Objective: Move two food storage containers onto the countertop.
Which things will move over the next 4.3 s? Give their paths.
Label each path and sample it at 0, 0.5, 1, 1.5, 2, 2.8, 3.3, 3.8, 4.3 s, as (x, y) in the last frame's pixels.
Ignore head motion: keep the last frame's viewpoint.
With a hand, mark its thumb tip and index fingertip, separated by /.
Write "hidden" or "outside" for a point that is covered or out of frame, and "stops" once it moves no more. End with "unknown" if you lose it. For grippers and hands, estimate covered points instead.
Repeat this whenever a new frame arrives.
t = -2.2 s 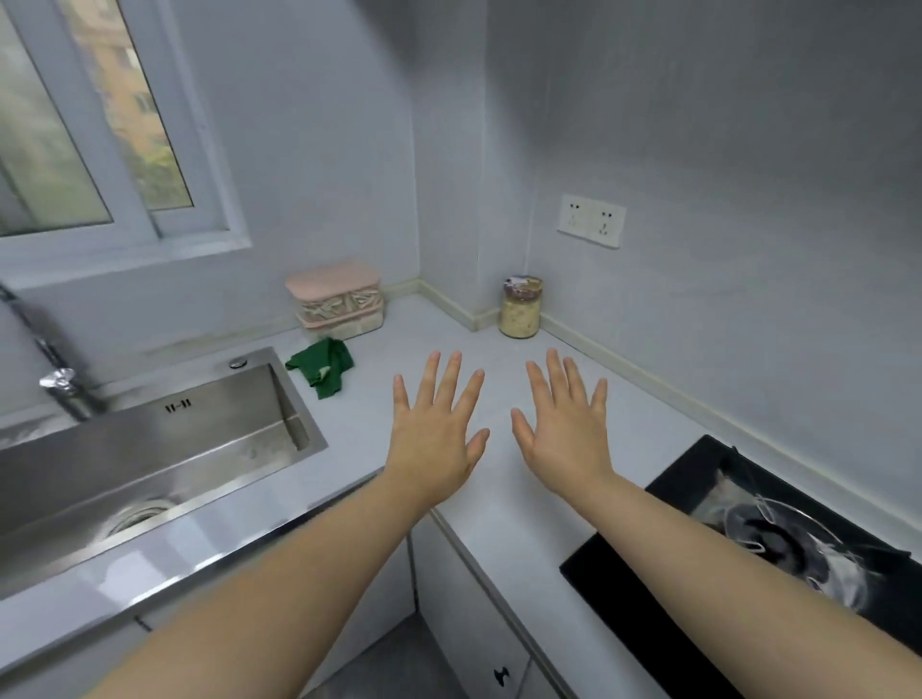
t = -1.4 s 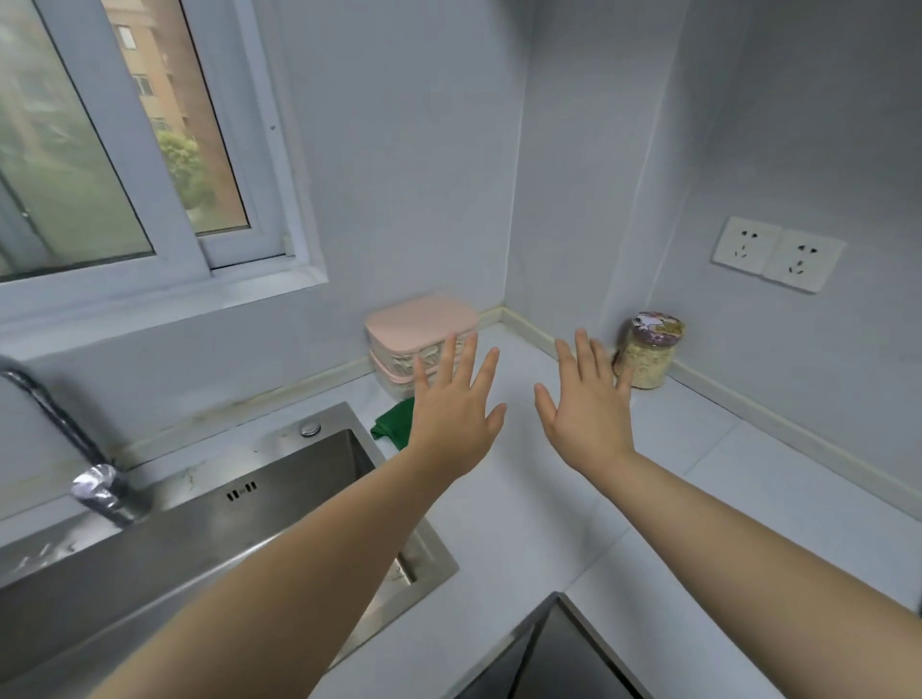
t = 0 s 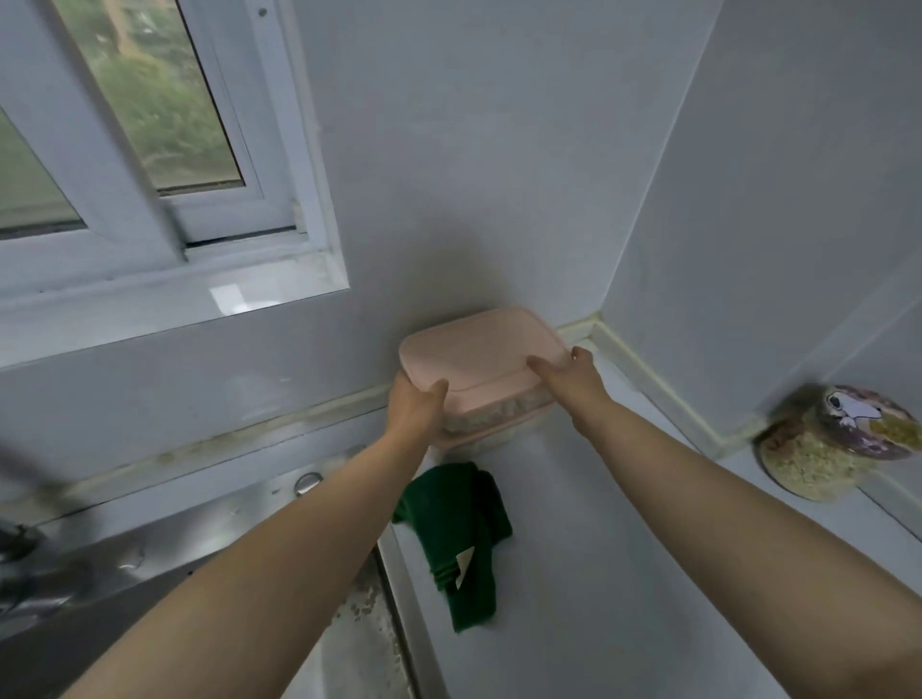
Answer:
clear food container with pink lid: (484, 365) (483, 370) (524, 390) (607, 457) outside hidden hidden hidden hidden
left hand: (440, 380)/(416, 370) (433, 383)/(418, 389) (467, 412)/(454, 411) (551, 483)/(527, 488) outside unknown
right hand: (528, 356)/(573, 351) (532, 362)/(558, 370) (593, 394)/(606, 385) (719, 500)/(721, 489) outside unknown

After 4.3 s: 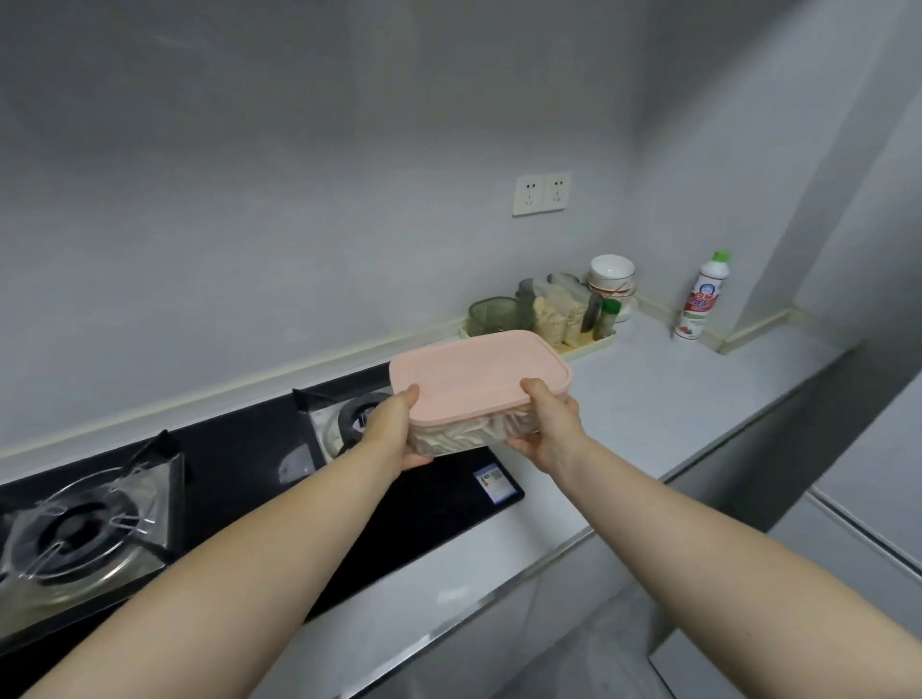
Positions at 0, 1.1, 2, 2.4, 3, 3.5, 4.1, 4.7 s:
clear food container with pink lid: (480, 389) (615, 361) (642, 370) (649, 368) (658, 357) (664, 359) (670, 354) (673, 343)
white detergent bottle with green cap: (703, 297) (703, 297) (703, 297) (703, 297) (703, 297) (703, 297) (718, 281) (764, 305)
left hand: (422, 390)/(421, 402) (582, 354)/(574, 364) (603, 366)/(603, 370) (607, 351)/(606, 353) (634, 345)/(622, 352) (637, 342)/(633, 353) (637, 341)/(642, 343) (668, 335)/(664, 348)
right hand: (521, 383)/(542, 388) (654, 352)/(653, 359) (684, 358)/(688, 373) (708, 363)/(704, 375) (696, 365)/(697, 373) (712, 339)/(739, 336) (710, 274)/(726, 273) (751, 297)/(773, 298)

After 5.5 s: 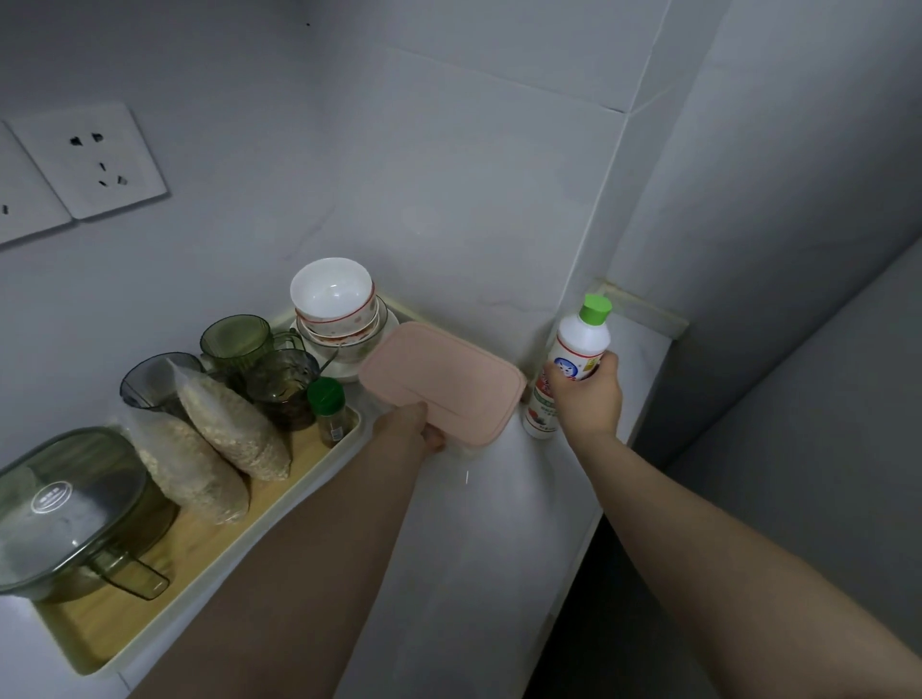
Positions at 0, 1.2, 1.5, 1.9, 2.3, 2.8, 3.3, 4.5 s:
left hand: (423, 413)/(427, 413) (436, 410)/(435, 407) (410, 424)/(418, 415) (273, 596)/(260, 505) outside unknown
right hand: (550, 365)/(581, 353) (536, 391)/(584, 384) (522, 425)/(547, 414) (381, 563)/(401, 489) outside unknown

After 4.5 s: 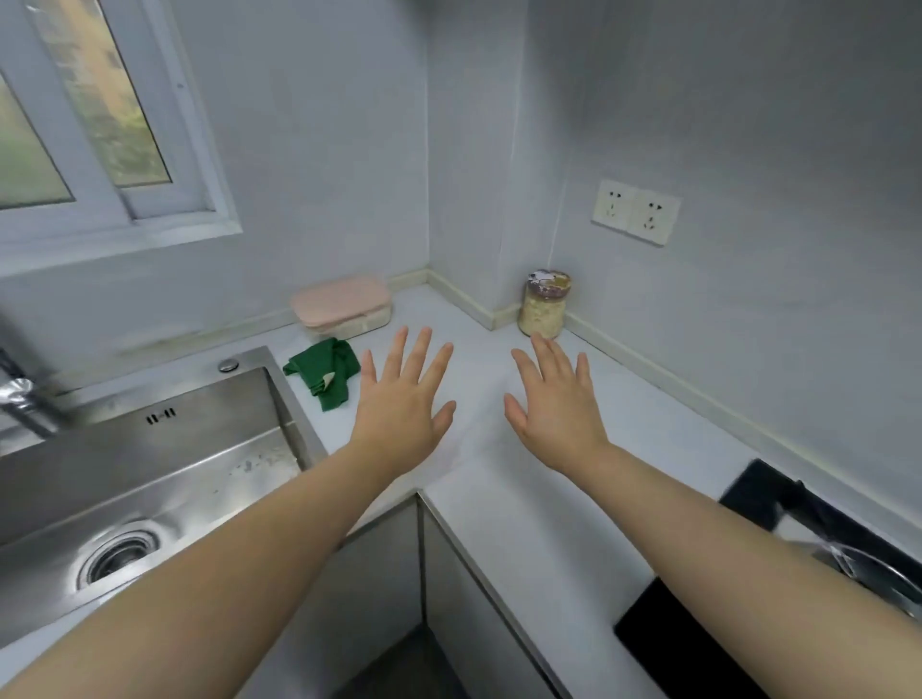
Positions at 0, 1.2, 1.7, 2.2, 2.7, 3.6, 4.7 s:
clear food container with pink lid: (343, 308) (343, 308) (339, 311) (340, 315) (360, 296) (445, 374) outside
left hand: (455, 394)/(447, 335) (312, 309)/(294, 293) (299, 311)/(300, 328) (293, 313)/(297, 326) (312, 290)/(317, 301) (387, 352)/(389, 360) outside
right hand: (509, 390)/(517, 345) (348, 294)/(362, 275) (365, 297)/(383, 304) (371, 306)/(375, 309) (395, 286)/(400, 292) (498, 377)/(500, 386) unknown

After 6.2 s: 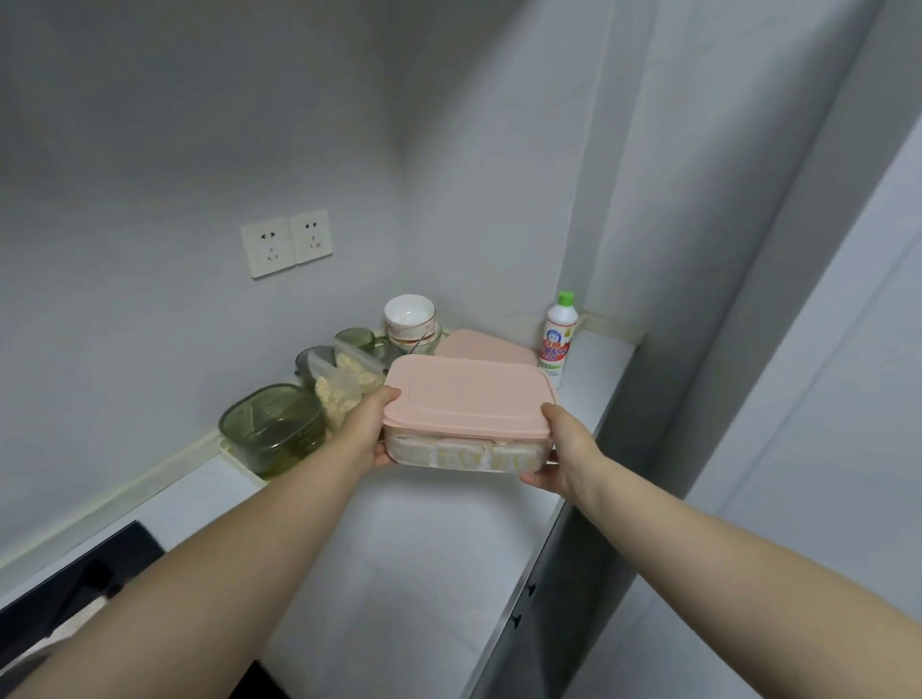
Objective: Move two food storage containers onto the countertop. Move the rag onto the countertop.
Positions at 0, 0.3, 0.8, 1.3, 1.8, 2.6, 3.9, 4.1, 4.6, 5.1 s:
clear food container with pink lid: (468, 412) (504, 370) (500, 355) (490, 356) (486, 352) (490, 346) (487, 337) (487, 337) (487, 337) hidden
left hand: (401, 392)/(405, 399) (456, 348)/(463, 353) (472, 343)/(466, 348) (459, 346)/(454, 351) (459, 339)/(455, 346) (460, 332)/(453, 345) (418, 374)/(406, 342) (359, 405)/(342, 360) outside unknown
right hand: (540, 407)/(534, 417) (569, 364)/(563, 370) (550, 349)/(549, 354) (530, 349)/(533, 355) (523, 353)/(530, 365) (523, 349)/(528, 361) (466, 367)/(466, 352) (411, 392)/(407, 371) outside unknown

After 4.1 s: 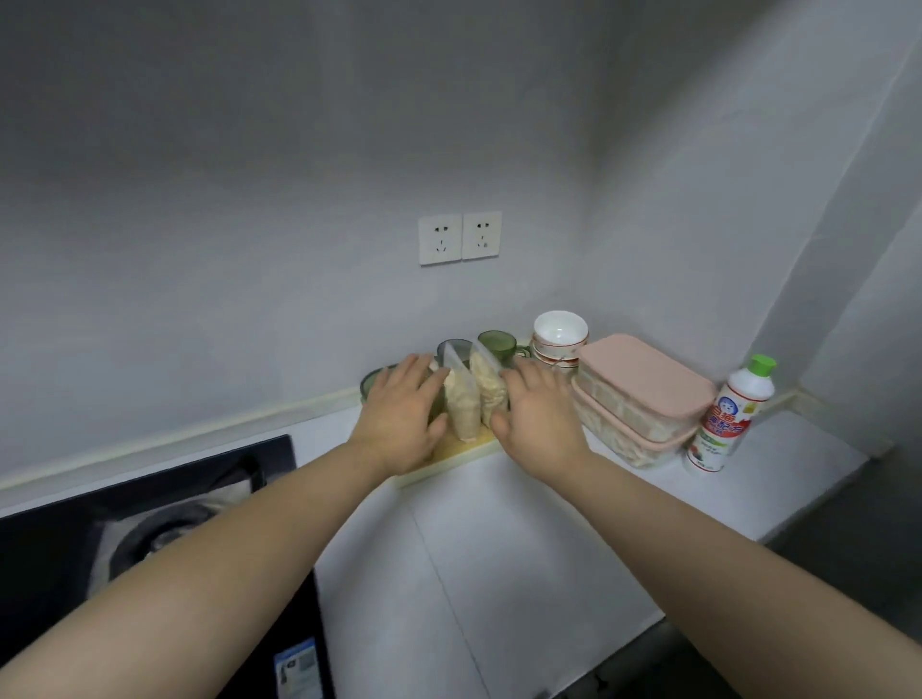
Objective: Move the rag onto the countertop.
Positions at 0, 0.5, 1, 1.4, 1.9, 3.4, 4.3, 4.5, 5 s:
left hand: (446, 410)/(447, 362) outside unknown
right hand: (498, 416)/(506, 393) (35, 525)/(63, 445) outside unknown

